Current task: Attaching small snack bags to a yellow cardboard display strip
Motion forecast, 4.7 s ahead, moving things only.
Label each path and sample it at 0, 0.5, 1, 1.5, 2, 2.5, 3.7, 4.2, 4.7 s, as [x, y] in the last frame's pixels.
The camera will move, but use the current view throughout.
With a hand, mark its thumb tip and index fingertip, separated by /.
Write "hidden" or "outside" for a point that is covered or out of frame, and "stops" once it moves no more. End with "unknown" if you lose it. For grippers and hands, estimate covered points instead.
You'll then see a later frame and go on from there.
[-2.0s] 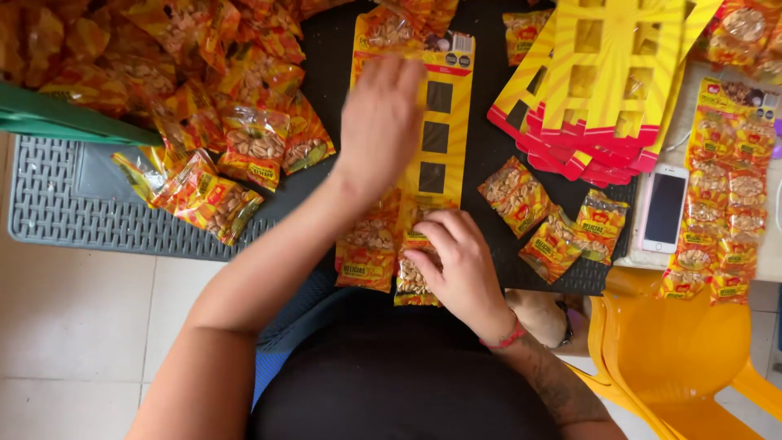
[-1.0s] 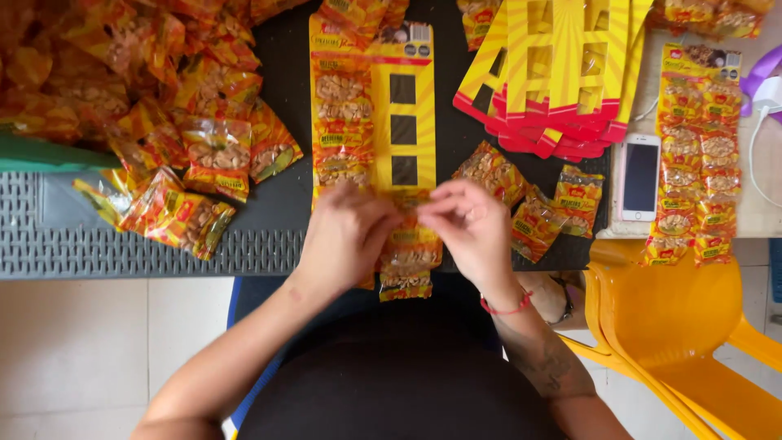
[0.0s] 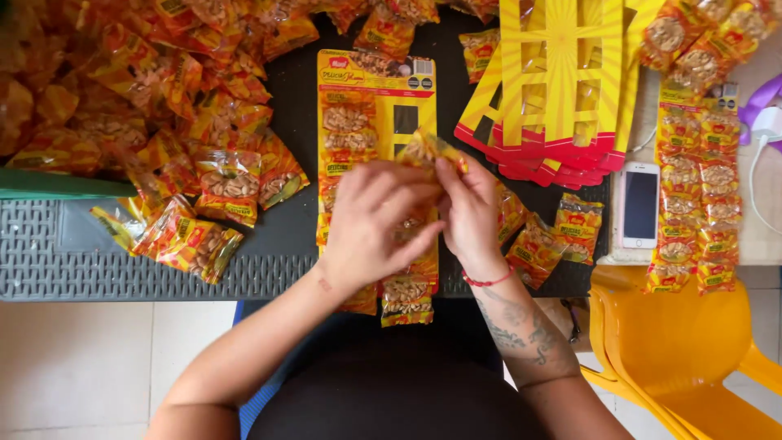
yellow cardboard display strip: [378, 165] [378, 165] [378, 165] [378, 165] [378, 165] [378, 165] outside outside outside
yellow cardboard display strip: [560, 61] [560, 61] [560, 61] [560, 61] [560, 61] [560, 61] [560, 61] [560, 61] [576, 37]
orange peanut snack bag: [428, 159] [405, 167] [403, 173] [403, 173] [403, 173] [403, 173] hidden hidden hidden
orange peanut snack bag: hidden hidden hidden [413, 150] [401, 191] [407, 135] hidden hidden hidden
left hand: [442, 211]/[430, 174] [394, 135]/[383, 127] unknown
right hand: [438, 165]/[428, 165] [419, 140]/[418, 137] [431, 138]/[424, 127] [412, 134]/[429, 106] [411, 226]/[412, 208] [422, 110]/[425, 98] outside [714, 12]/outside [561, 103]/[637, 47]

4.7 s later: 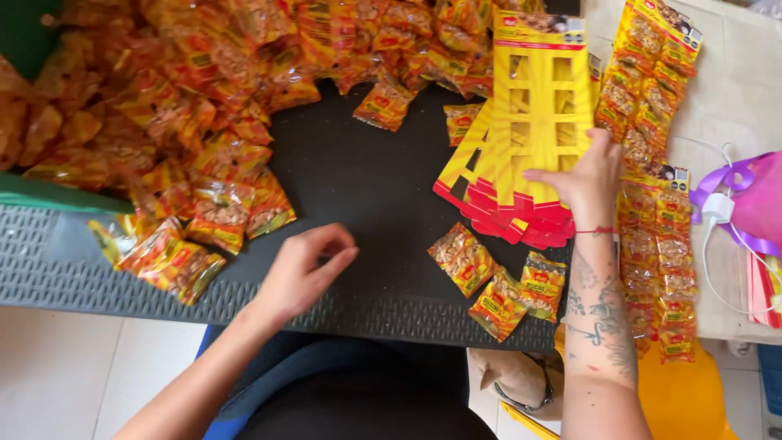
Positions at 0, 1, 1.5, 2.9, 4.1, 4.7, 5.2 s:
yellow cardboard display strip: [541, 122] [308, 204] [366, 199] stops
orange peanut snack bag: [384, 104] [401, 93] [365, 239] [339, 307] stops
orange peanut snack bag: hidden hidden hidden hidden [320, 300] [331, 266] [328, 270]
orange peanut snack bag: hidden hidden hidden hidden [295, 141] [302, 139] [333, 209]
left hand: [359, 253]/[358, 253] [267, 222]/[254, 199] [382, 266]/[377, 232] [257, 123]/[252, 122] [358, 310]/[344, 282] [326, 190]/[333, 167] [318, 232]/[335, 243]
right hand: [529, 175]/[593, 135] [401, 96]/[419, 86] [386, 256]/[418, 254] [344, 317]/[356, 295] [345, 306]/[349, 284] [329, 284]/[332, 267] [358, 200]/[365, 193]

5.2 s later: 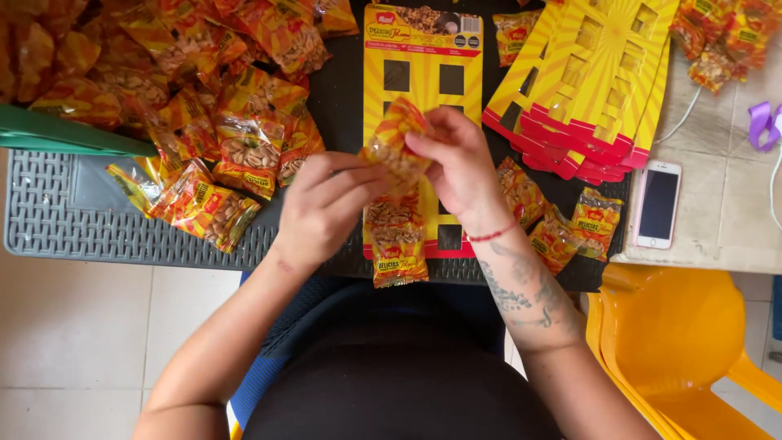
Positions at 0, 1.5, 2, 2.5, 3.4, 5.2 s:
orange peanut snack bag: [398, 144] [401, 190] [396, 165] [395, 173] stops
orange peanut snack bag: hidden hidden hidden [296, 53] [358, 153] [398, 126]
left hand: [371, 172]/[389, 184] [387, 163]/[370, 133] [335, 20]/outside [278, 63]/[276, 42] [361, 175]/[331, 137] [428, 163]/[421, 103]
right hand: [407, 134]/[414, 126] [423, 161]/[423, 158] [343, 230]/[355, 158] [357, 96]/[366, 42] [378, 129]/[381, 119] unknown

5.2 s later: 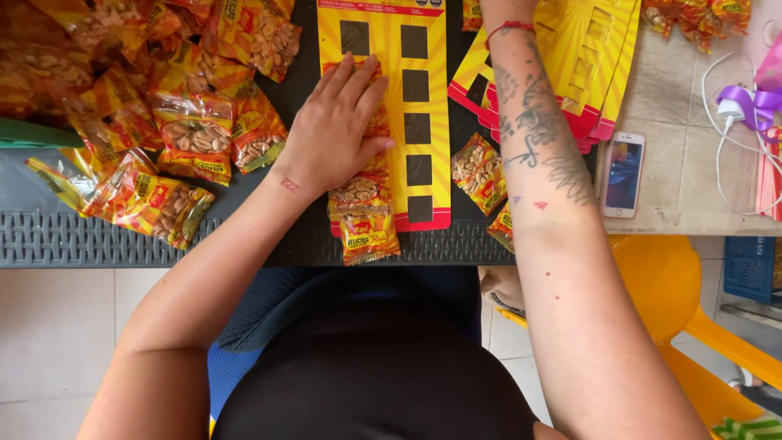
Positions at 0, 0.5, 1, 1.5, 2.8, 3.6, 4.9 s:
orange peanut snack bag: [360, 104] [344, 100] stops
orange peanut snack bag: hidden hidden [364, 116] [367, 115] [338, 41] stops
orange peanut snack bag: hidden hidden hidden hidden [414, 200] [405, 227] [406, 233]
orange peanut snack bag: [472, 15] [472, 15] [472, 15] [472, 15] [472, 15] outside [411, 182]
left hand: [396, 143]/[384, 79] [408, 107]/[418, 67] [362, 92]/[386, 87] [362, 87]/[359, 92] [419, 170]/[425, 172] [423, 268]/[436, 216] [377, 140]/[393, 122]

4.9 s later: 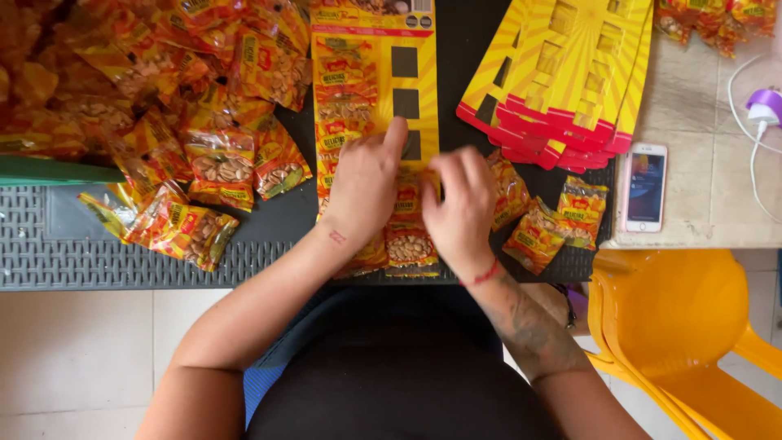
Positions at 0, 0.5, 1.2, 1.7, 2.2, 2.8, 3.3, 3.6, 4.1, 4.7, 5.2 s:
orange peanut snack bag: [271, 67] [284, 52] [410, 167] [405, 153] [409, 161] [409, 157] [437, 169] [540, 209] stops
orange peanut snack bag: hidden hidden hidden hidden hidden hidden [267, 54] [272, 55] [381, 175] [424, 191] [404, 163]
left hand: [383, 159]/[398, 141] [275, 97]/[294, 78] [389, 138]/[386, 138] [302, 63]/[297, 12] [403, 233]/[409, 209] [390, 135]/[373, 85] [402, 142]/[381, 100] [268, 87]/[273, 48] [384, 163]/[383, 166] [437, 203]/[431, 159] [381, 124]/[388, 102]
right hand: [420, 179]/[426, 171] [387, 190]/[383, 154] [425, 145]/[425, 130] [385, 178]/[390, 132] [410, 195]/[405, 181] [421, 129]/[424, 133] [465, 160]/[467, 158] [556, 187]/[567, 182] [396, 156]/[392, 148] [423, 203]/[443, 179] [414, 130]/[419, 125]

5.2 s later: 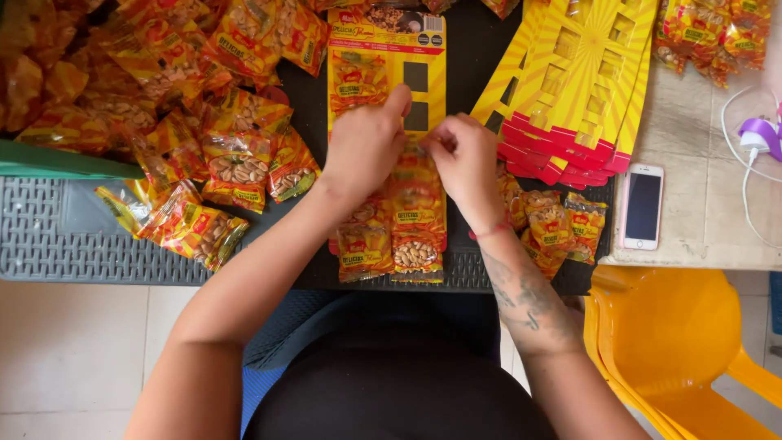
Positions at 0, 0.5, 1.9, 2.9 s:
orange peanut snack bag: [303, 37] [285, 21] [413, 122] hidden
left hand: [394, 136]/[402, 115] [296, 44]/[329, 30] [358, 26]/outside [118, 77]/[107, 54]
right hand: [425, 142]/[430, 138] [403, 158]/[403, 143] [394, 134]/[400, 115] [319, 5]/outside

